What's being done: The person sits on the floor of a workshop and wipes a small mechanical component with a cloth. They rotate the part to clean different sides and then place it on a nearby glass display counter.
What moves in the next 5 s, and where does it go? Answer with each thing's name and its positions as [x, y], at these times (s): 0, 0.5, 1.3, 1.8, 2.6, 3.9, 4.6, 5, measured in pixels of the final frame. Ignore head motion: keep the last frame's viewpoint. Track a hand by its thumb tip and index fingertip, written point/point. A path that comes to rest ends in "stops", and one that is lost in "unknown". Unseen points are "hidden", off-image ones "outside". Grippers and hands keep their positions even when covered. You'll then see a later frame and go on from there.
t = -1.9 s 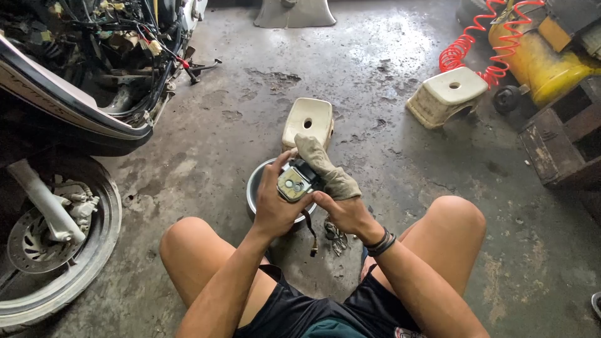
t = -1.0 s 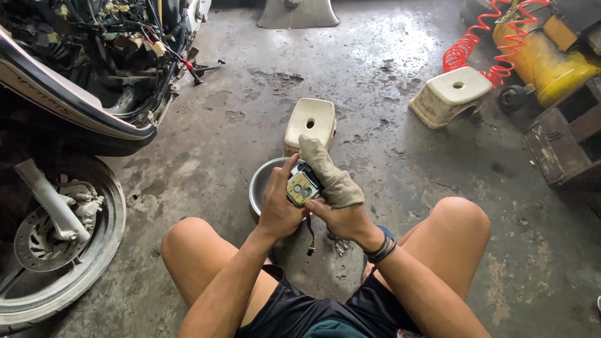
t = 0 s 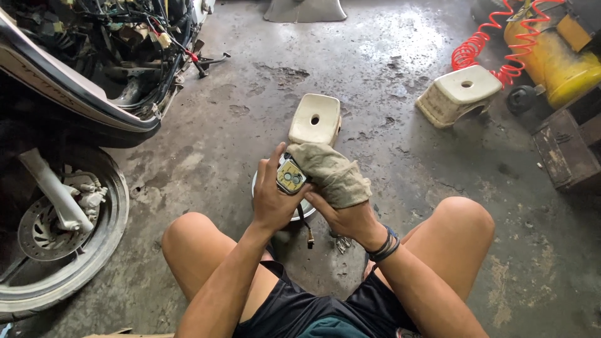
ignition switch assembly with cable: [291, 176] [295, 181] [278, 168] [289, 178] [316, 199] [310, 197] [313, 199] [315, 196]
dirty beige cloth rag: [332, 175] [332, 177] [347, 171] [359, 171] [308, 172] [297, 173] stops
left hand: [311, 186]/[281, 145] [310, 189]/[288, 151] [301, 176]/[265, 142] [312, 188]/[279, 150] [344, 209]/[318, 192] [330, 190]/[306, 189] [329, 198]/[303, 198] [329, 193]/[304, 193]
right hand: [301, 191]/[301, 179] [304, 198]/[303, 183] [333, 161]/[324, 149] [337, 163]/[335, 159] [329, 187]/[326, 154] [324, 190]/[321, 180] stops

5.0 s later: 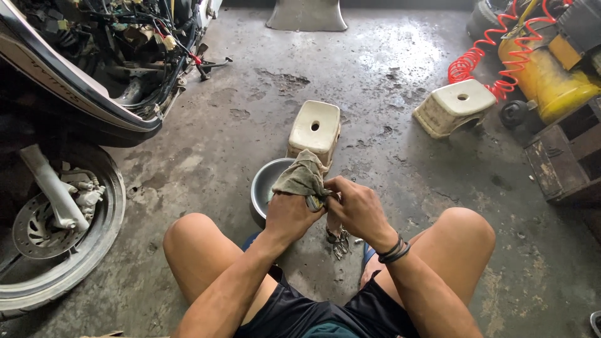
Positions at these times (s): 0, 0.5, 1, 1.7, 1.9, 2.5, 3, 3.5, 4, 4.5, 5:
ignition switch assembly with cable: [319, 200] [322, 198] [314, 194] [303, 188] [306, 184] [311, 205] [310, 204] [309, 202] [309, 201] [314, 198] [311, 206]
dirty beige cloth rag: [302, 177] [301, 176] [296, 172] [337, 167] [374, 153] [302, 186] [309, 187] [313, 182] [315, 186] [319, 177] [318, 188]
left hand: [333, 197]/[307, 196] [331, 199]/[303, 198] [318, 192]/[294, 181] [319, 199]/[290, 149] [320, 200]/[294, 151] [305, 202]/[291, 153] [311, 211]/[302, 159] [317, 207]/[303, 159] [317, 207]/[305, 158] [321, 208]/[310, 160] [312, 205]/[312, 166]
right hand: [326, 198]/[324, 189] [332, 206]/[328, 196] [329, 222]/[334, 208] [367, 163]/[360, 154] [411, 154]/[403, 145] [297, 216]/[302, 182] [310, 206]/[309, 197] [317, 195]/[317, 189] [319, 203]/[317, 197] [322, 189]/[324, 184] [312, 205]/[316, 199]

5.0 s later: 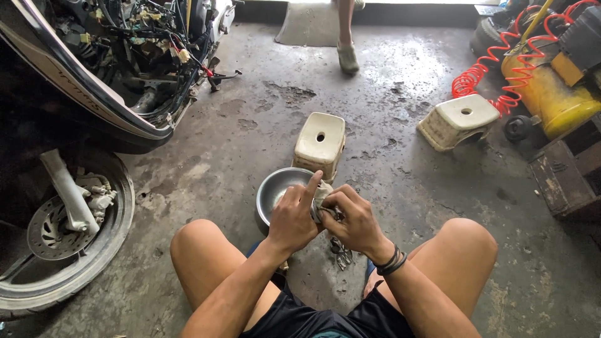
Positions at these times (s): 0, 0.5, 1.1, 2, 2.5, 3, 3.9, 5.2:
ignition switch assembly with cable: [316, 212] [319, 201] [330, 223] [333, 214] [333, 217] [329, 210] [327, 209] [330, 214]
dirty beige cloth rag: [324, 194] [351, 199] [326, 193] [349, 189] [348, 191] stops
left hand: [317, 211]/[318, 173] [334, 213]/[314, 171] [342, 238]/[334, 198] [344, 228]/[337, 185] [341, 232]/[335, 190] [344, 234]/[329, 188] stops
right hand: [318, 211]/[321, 205] [361, 179]/[361, 176] [338, 200]/[321, 193] [340, 192]/[339, 186] [335, 197]/[336, 186] [331, 209]/[332, 184] [335, 204]/[328, 183] [332, 206]/[328, 189]

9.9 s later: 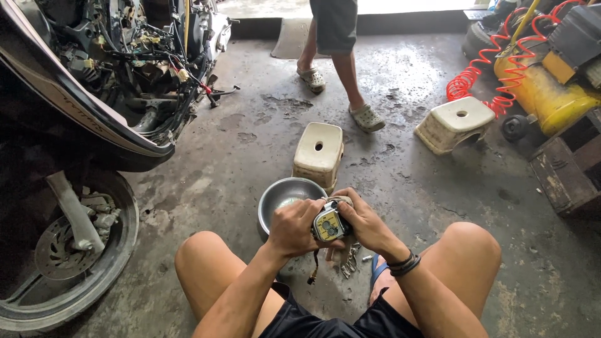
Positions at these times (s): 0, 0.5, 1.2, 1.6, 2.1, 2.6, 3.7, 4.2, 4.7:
ignition switch assembly with cable: [330, 223] [323, 215] [328, 220] [326, 220] [330, 223] [327, 221] [323, 218] [313, 210] [310, 203]
dirty beige cloth rag: [342, 200] [345, 201] [339, 198] [339, 198] [347, 197] [345, 217] [351, 206] [347, 220] [351, 216]
left hand: [344, 246]/[326, 203] [341, 240]/[321, 197] [342, 244]/[324, 200] [340, 241]/[324, 198] [321, 220]/[328, 211] [317, 220]/[326, 206] [324, 222]/[312, 210] [329, 234]/[312, 203] [327, 219]/[309, 201]
right hand: [333, 205]/[325, 202] [332, 208]/[323, 190] [336, 205]/[323, 197] [332, 222]/[326, 190] [357, 185]/[349, 185] [342, 211]/[342, 209] [362, 179]/[355, 184] [325, 231]/[324, 193] [330, 221]/[333, 187]

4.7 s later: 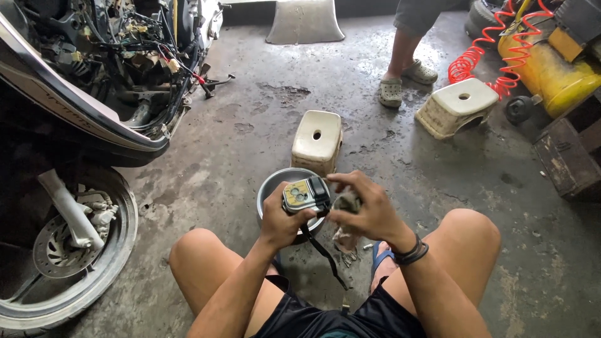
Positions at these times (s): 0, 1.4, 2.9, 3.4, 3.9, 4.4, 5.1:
ignition switch assembly with cable: [305, 196] [309, 194] [453, 108] [509, 136] [494, 137] [511, 129] [542, 148]
dirty beige cloth rag: [347, 208] [323, 181] [510, 173] [589, 216] hidden hidden [579, 238]
left hand: [322, 212]/[305, 194] [329, 210]/[300, 187] [462, 131]/[448, 101] [513, 143]/[504, 137] [484, 114]/[505, 130] [490, 104]/[523, 132] [543, 142]/[543, 139]
right hand: [326, 214]/[328, 179] [332, 190]/[324, 177] [487, 165]/[484, 166] outside [499, 189]/[505, 198] [520, 191]/[523, 216] [582, 213]/[584, 239]

